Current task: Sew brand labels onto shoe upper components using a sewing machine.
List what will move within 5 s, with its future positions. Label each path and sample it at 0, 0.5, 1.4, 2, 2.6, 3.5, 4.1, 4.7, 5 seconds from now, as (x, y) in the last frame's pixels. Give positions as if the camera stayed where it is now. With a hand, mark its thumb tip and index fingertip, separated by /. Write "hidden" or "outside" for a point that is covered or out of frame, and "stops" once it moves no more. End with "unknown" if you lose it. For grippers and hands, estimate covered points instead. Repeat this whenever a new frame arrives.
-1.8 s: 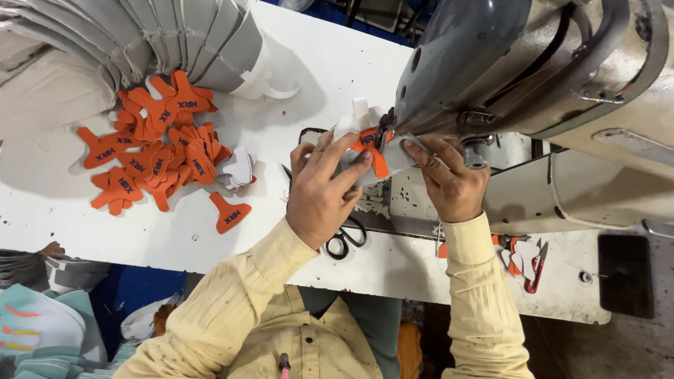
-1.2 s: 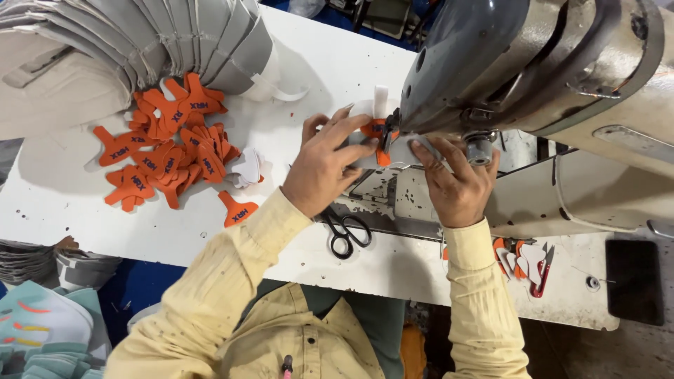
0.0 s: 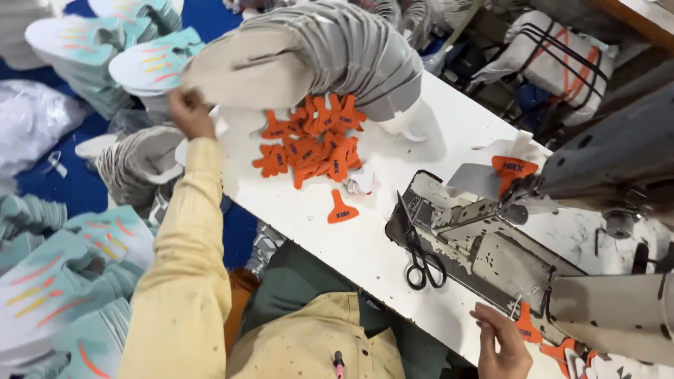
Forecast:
grey and white shoe upper: (247, 72) (380, 181) (445, 211) (438, 206) (440, 206) (435, 210) (449, 204) (446, 198) (447, 198)
orange HRX label: (340, 211) (340, 211) (340, 211) (340, 211) (340, 211) (343, 202) (440, 238) (456, 235) (457, 235)
left hand: (195, 88)/(187, 87) (317, 165)/(304, 144) (469, 255)/(459, 195) (454, 246)/(443, 240) (457, 242)/(438, 239) (344, 198)/(343, 187) (442, 235)/(446, 226) (457, 234)/(455, 223) (459, 233)/(456, 223)
right hand: (488, 324)/(481, 310) (444, 283)/(445, 256) (483, 262)/(490, 247) (472, 259)/(483, 243) (488, 260)/(474, 247) (465, 250)/(473, 246) (473, 246)/(481, 245) (473, 245)/(480, 239) (473, 246)/(480, 239)

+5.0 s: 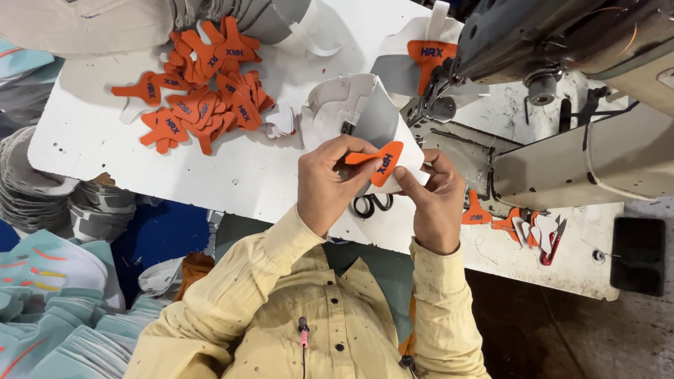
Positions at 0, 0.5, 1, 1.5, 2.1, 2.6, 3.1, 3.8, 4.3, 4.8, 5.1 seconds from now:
grey and white shoe upper: (363, 126) (363, 135) (375, 206) (416, 217) (427, 133) (430, 125) (432, 123) (425, 116) (432, 113) (439, 104) (433, 106)
orange HRX label: (382, 162) (371, 169) (379, 238) (406, 225) (417, 133) (419, 125) (420, 123) (421, 107) (425, 100) (424, 91) (420, 87)
left hand: (378, 161)/(372, 152) (371, 174)/(359, 154) (376, 239)/(364, 208) (402, 233)/(398, 190) (410, 141)/(404, 96) (413, 130)/(406, 88) (406, 127)/(404, 77) (407, 102)/(419, 61) (414, 93)/(456, 50) (414, 88)/(476, 51) (412, 85)/(465, 58)
right hand: (398, 169)/(404, 160) (382, 176)/(396, 167) (401, 221)/(431, 189) (451, 256)/(416, 213) (452, 174)/(427, 122) (462, 161)/(429, 110) (452, 165)/(442, 130) (456, 157)/(442, 122) (442, 159)/(439, 116) (426, 149)/(436, 108) (426, 144)/(433, 108)

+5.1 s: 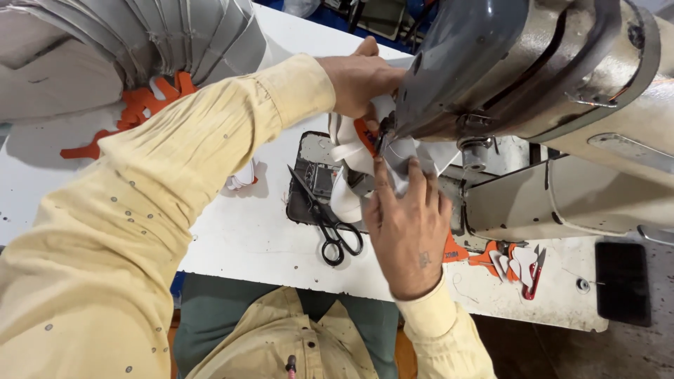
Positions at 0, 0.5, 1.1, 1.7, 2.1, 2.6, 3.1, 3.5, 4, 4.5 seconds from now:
grey and white shoe upper with orange label: (356, 104) (356, 104) (356, 104) (356, 104) (356, 104) (356, 104) (317, 116) (298, 129) hidden hidden
grey and white shoe upper: (381, 156) (362, 154) (357, 157) (357, 167) (356, 162) (355, 158) (358, 173) (358, 173) (354, 160) (354, 158)
orange HRX label: (368, 137) (361, 136) (357, 132) (358, 157) (365, 151) (365, 140) (365, 151) (365, 151) (355, 140) (353, 140)
black scissors: (329, 223) (329, 223) (329, 223) (329, 223) (329, 223) (329, 223) (316, 252) (320, 212) (303, 240) (303, 240)
left hand: (367, 128)/(415, 98) (349, 140)/(358, 105) (351, 136)/(357, 98) (354, 169)/(341, 136) (366, 166)/(350, 141) (369, 153)/(345, 140) (302, 140)/(278, 117) (296, 162)/(282, 148) (315, 139)/(332, 137) (360, 149)/(361, 129)
right hand: (379, 194)/(382, 158) (412, 182)/(392, 155) (415, 187)/(389, 154) (429, 146)/(420, 130) (407, 104)/(404, 84) (425, 195)/(418, 193) (334, 280)/(329, 256) (318, 223)/(318, 218) (352, 241)/(359, 225) (370, 212)/(369, 188)

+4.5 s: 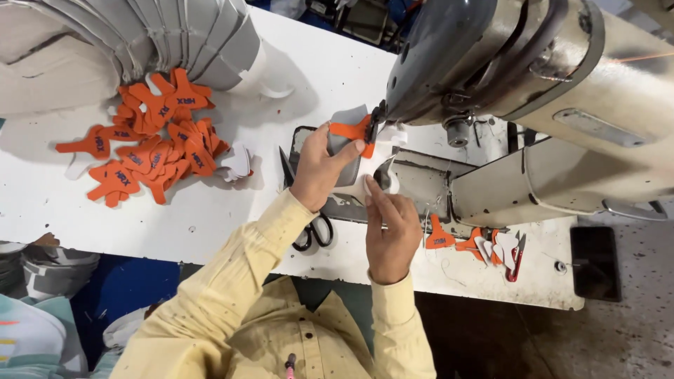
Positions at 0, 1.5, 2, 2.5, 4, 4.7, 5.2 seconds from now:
grey and white shoe upper: (358, 147) (362, 161) (365, 158) (372, 152) (372, 115) stops
orange HRX label: (357, 133) (358, 153) (364, 154) (371, 148) (382, 103) stops
grey and white shoe upper: (53, 63) (53, 63) (53, 63) (53, 63) (81, 107) (334, 197) (342, 191)
left hand: (362, 143)/(362, 127) (346, 181)/(344, 162) (359, 190)/(358, 170) (368, 182)/(369, 160) (6, 148)/outside (315, 217)/(294, 184) (371, 219)/(351, 181)
right hand: (370, 200)/(369, 178) (389, 181)/(382, 160) (403, 152)/(392, 146) (413, 145)/(397, 136) (429, 242)/(422, 233) (382, 234)/(391, 232) (386, 237)/(384, 212)

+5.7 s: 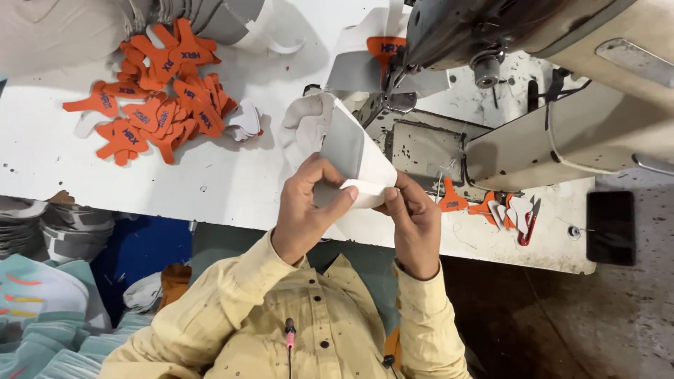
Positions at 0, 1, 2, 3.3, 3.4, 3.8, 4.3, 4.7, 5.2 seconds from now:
grey and white shoe upper: (339, 149) (327, 148) (334, 153) (345, 149) (343, 145) (339, 139) (328, 139) (327, 138) (316, 148)
orange HRX label: hidden hidden (239, 143) (291, 174) (335, 185) (357, 173) (355, 172) (355, 173) (343, 176)
left hand: (355, 191)/(340, 190) (354, 180)/(330, 188) (242, 127)/(240, 122) (273, 176)/(273, 164) (318, 190)/(320, 174) (342, 175)/(345, 161) (340, 173)/(342, 157) (339, 173)/(340, 159) (346, 185)/(340, 166)
right hand: (393, 188)/(382, 172) (393, 192)/(375, 177) (384, 187)/(386, 179) (382, 177)/(381, 166) (381, 176)/(381, 167) (381, 177)/(381, 164) (379, 177)/(380, 167) (370, 181)/(378, 167) (360, 183)/(370, 172)

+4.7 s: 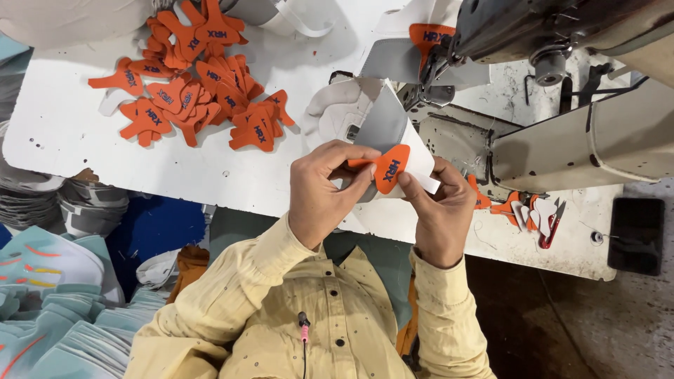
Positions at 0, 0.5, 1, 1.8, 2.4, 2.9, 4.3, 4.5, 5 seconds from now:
grey and white shoe upper: (371, 128) (361, 137) (390, 224) (422, 125) (425, 111) (420, 107) (398, 96) (399, 93) (400, 113)
orange HRX label: (388, 167) (373, 170) (398, 248) (410, 126) (414, 111) (414, 95) (401, 67) (404, 66) (401, 96)
left hand: (372, 167)/(375, 152) (377, 179)/(370, 159) (394, 270)/(392, 228) (404, 136)/(403, 79) (403, 119)/(404, 65) (407, 93)/(415, 46) (391, 75)/(394, 26) (393, 74)/(397, 26) (405, 116)/(395, 76)
right hand: (402, 176)/(410, 162) (390, 178)/(401, 167) (426, 255)/(438, 242) (449, 165)/(424, 109) (457, 144)/(438, 99) (452, 144)/(437, 106) (457, 118)/(438, 88) (461, 117)/(438, 84) (461, 86)/(460, 85)

